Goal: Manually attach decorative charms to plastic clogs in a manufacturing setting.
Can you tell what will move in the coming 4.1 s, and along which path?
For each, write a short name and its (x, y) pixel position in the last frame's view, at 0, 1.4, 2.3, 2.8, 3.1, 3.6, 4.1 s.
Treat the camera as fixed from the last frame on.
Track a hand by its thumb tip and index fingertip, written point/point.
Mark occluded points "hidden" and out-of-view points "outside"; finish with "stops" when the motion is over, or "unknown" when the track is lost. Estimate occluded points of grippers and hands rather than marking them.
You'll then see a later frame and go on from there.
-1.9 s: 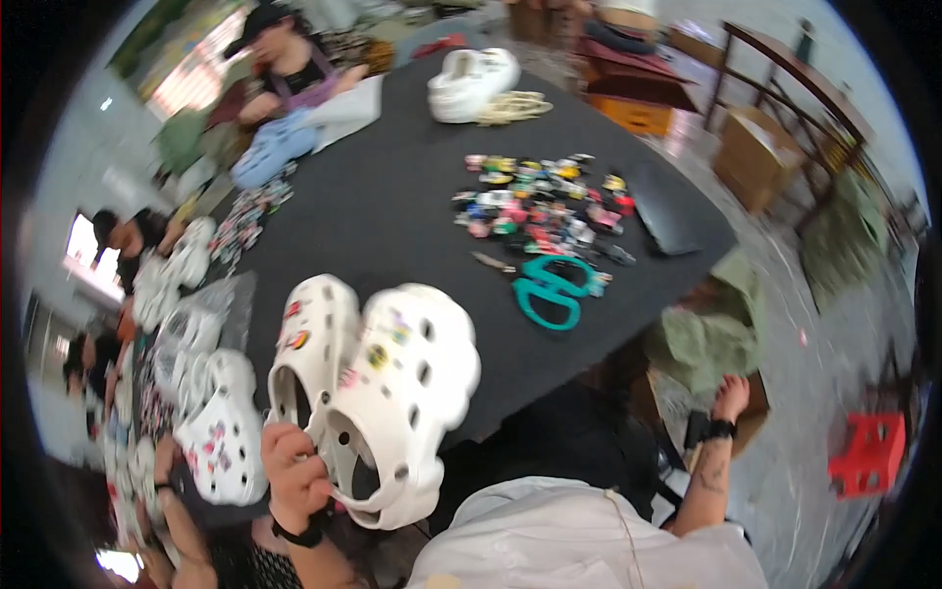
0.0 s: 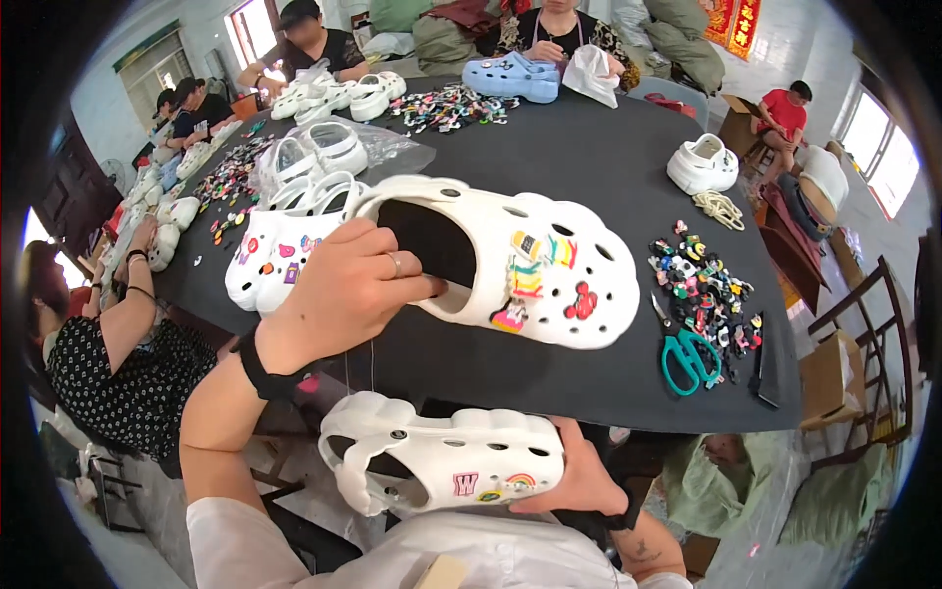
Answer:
white clog with W and rainbow charms: (445, 458) (463, 335) (510, 322) (487, 301) (461, 286) stops
white clog with red Mickey charm: (500, 265) (521, 232) (543, 239) (549, 253) (580, 314) stops
left hand: (401, 296)/(428, 288) (454, 265)/(477, 236) (491, 399)/(503, 329) (503, 414)/(516, 367) (441, 405)/(458, 357) (534, 426)/(566, 410) (488, 383)/(468, 345)
right hand: (513, 509)/(537, 418) (518, 461)/(552, 353) (587, 357)/(604, 291) (562, 317)/(594, 254) (560, 428)/(573, 360) (761, 410)/(753, 380) (753, 380)/(745, 366)

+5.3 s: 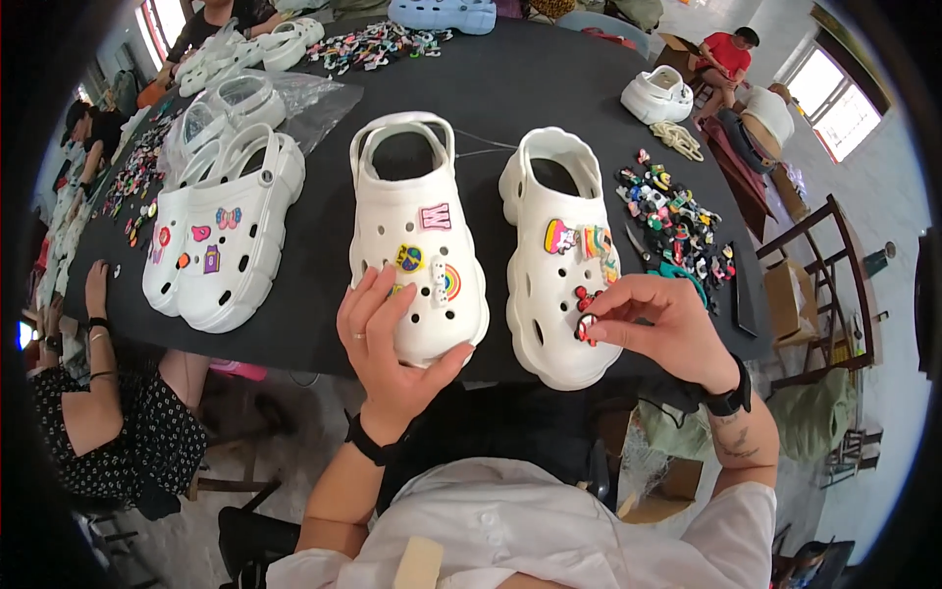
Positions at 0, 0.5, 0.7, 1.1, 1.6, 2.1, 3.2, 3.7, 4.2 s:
white clog with W and rainbow charms: hidden (420, 243) (419, 242) (419, 239) (419, 233) (421, 234) (422, 264) (328, 285) (85, 303)
white clog with red Mickey charm: (561, 255) (561, 255) (561, 255) (561, 255) (561, 255) (561, 255) (548, 245) (491, 263) (103, 199)
small red, white and black charm: (586, 328) (575, 332) (573, 327) (623, 298) (634, 292) (707, 274) hidden hidden hidden
right hand: (592, 330)/(591, 319) (579, 336)/(576, 329) (577, 336)/(577, 328) (630, 300)/(626, 291) (644, 293)/(640, 281) (707, 283)/(711, 270) (662, 297)/(632, 272) (654, 300)/(628, 286) (643, 310)/(621, 298)

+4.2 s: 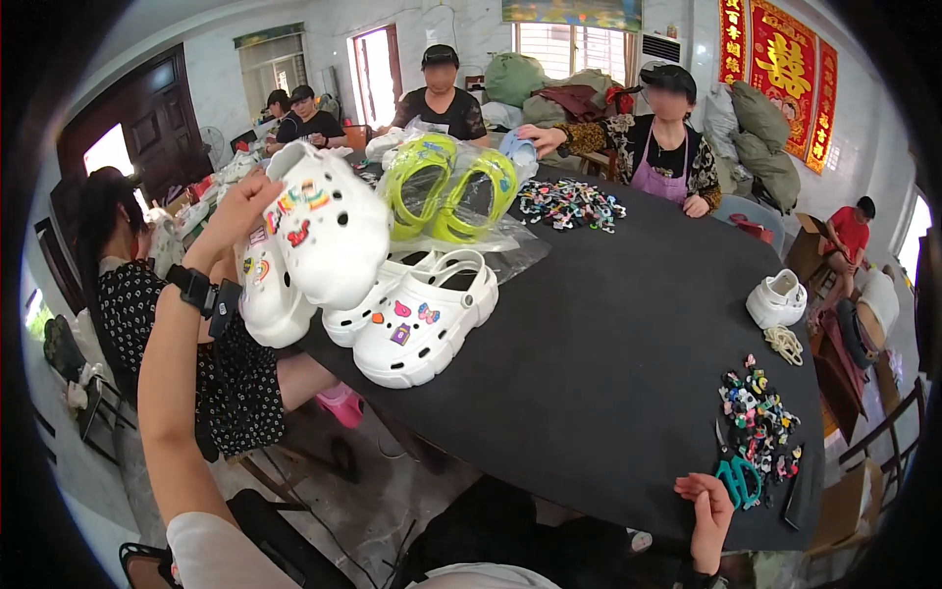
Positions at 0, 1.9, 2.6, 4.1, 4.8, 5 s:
white clog with W and rainbow charms: (268, 280) (287, 315) (236, 244) stops
white clog with red Mickey charm: (327, 224) (319, 274) (256, 217) stops
left hand: (277, 184)/(279, 198) (280, 240)/(275, 237) (313, 265)/(315, 252) (418, 291)/(416, 272) (431, 288)/(419, 279) (361, 213)/(337, 214)
right hand: (704, 487)/(691, 476) (687, 496)/(683, 486) (684, 495)/(679, 490) (671, 502)/(672, 494) stops

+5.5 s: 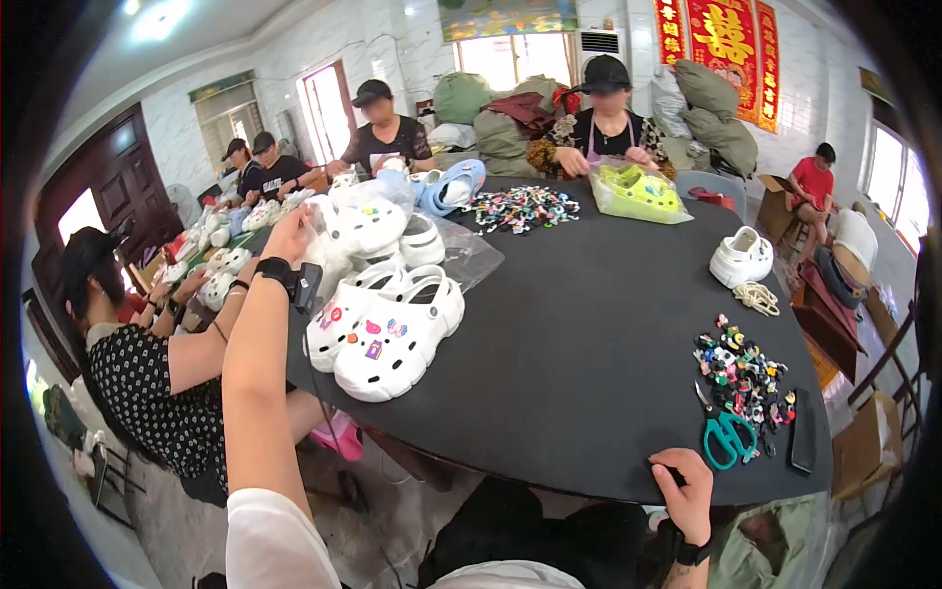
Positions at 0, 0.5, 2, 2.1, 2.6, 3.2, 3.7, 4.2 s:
clear plastic bag: (350, 228) (473, 210) (540, 376) (542, 375) (567, 413) (709, 480) (736, 546) (669, 536)
white clog with pineapple charm: (364, 221) (494, 185) (556, 361) (556, 362) (521, 494) (490, 456) (528, 443) (548, 418)
white clog with pink octopus charm: (327, 262) (438, 250) (512, 301) (516, 302) (589, 400) (556, 359) (628, 414) (635, 415)
green bottle-shaped charm: hidden hidden hidden hidden (601, 493) (576, 433) (620, 493) (646, 460)
left hand: (288, 211)/(291, 212) (399, 162)/(419, 147) (516, 359)/(510, 315) (517, 363)/(515, 323) (473, 448)/(531, 446) (451, 404)/(495, 400) (552, 407)/(582, 423) (548, 459)/(585, 438)
right hand: (652, 467)/(652, 461) (647, 467)/(650, 460) (645, 472)/(649, 461) (647, 472)/(652, 460) (645, 512)/(669, 429) (774, 531)/(780, 518) (740, 563)/(732, 551) (669, 572)/(657, 542)

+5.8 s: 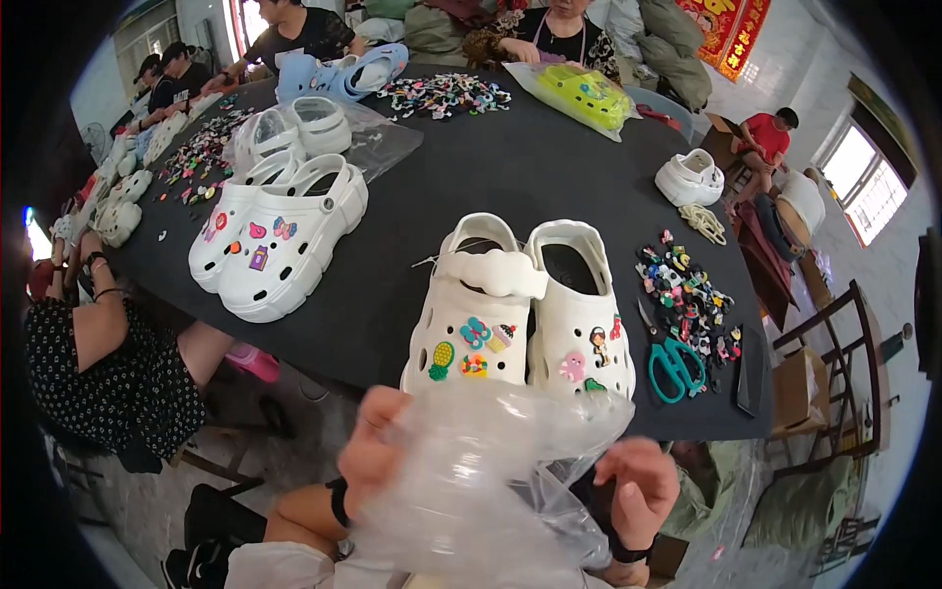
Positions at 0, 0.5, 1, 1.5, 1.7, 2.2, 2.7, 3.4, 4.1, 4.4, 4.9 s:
clear plastic bag: (486, 471) (577, 487) (585, 247) (571, 270) (572, 269) (576, 259) (581, 273) (600, 272) stops
white clog with pineapple charm: (471, 324) (471, 324) (471, 338) (472, 317) (470, 316) (469, 314) (481, 307) stops
white clog with pink octopus charm: (578, 324) (578, 324) (578, 324) (580, 343) (578, 343) (580, 339) stops
small dark charm: hidden hidden hidden hidden hidden hidden hidden hidden hidden (690, 325) (630, 383)
left hand: (488, 504)/(498, 499) (515, 500)/(554, 498) (511, 467)/(520, 432) (506, 437)/(513, 405) (501, 434)/(510, 405) (499, 433)/(506, 405) (498, 416)/(510, 388) (487, 417)/(497, 391) (484, 418)/(493, 391) (480, 417)/(488, 390) (499, 443)/(520, 422)
right hand: (606, 505)/(618, 455) (577, 535)/(600, 446) (588, 322)/(588, 273) (554, 334)/(567, 297) (557, 331)/(573, 282) (552, 334)/(577, 272) (563, 322)/(586, 271) (586, 427)/(611, 387) (690, 320)/(695, 319) (691, 333)/(699, 331) (638, 400)/(648, 396)

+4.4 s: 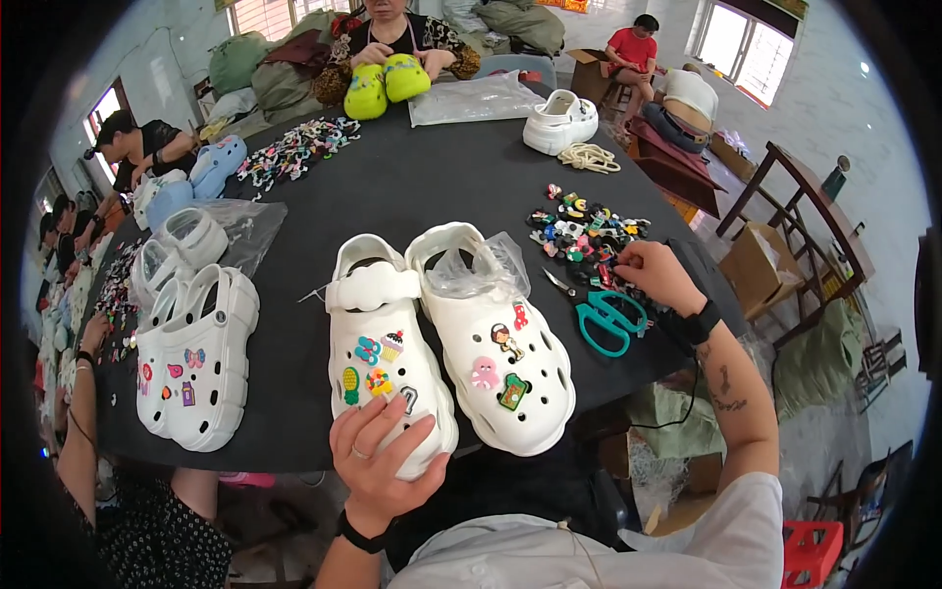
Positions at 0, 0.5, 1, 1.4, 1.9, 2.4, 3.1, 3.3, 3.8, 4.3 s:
small dark charm: (614, 265) (563, 360) (545, 369) (607, 284) hidden hidden hidden hidden hidden hidden
green bottle-shaped charm: (514, 392) (514, 392) (514, 392) (514, 392) (514, 390) (516, 390) (580, 339) (589, 351) (624, 331) (626, 268)
left hand: (437, 452)/(428, 427) (464, 470)/(469, 446) (518, 448)/(529, 412) (516, 450)/(524, 419) (518, 446)/(524, 424) (517, 447)/(512, 429) (522, 449)/(507, 429) (518, 445)/(504, 426) (521, 443)/(526, 396) (528, 442)/(525, 388)
right hand: (619, 272)/(626, 267) (579, 373)/(587, 365) (561, 387)/(571, 379) (611, 301)/(619, 292) (532, 380)/(533, 365) (516, 406)/(510, 366) (574, 349)/(585, 332) (590, 360)/(594, 340) (618, 336)/(624, 322) (622, 277)/(620, 261)

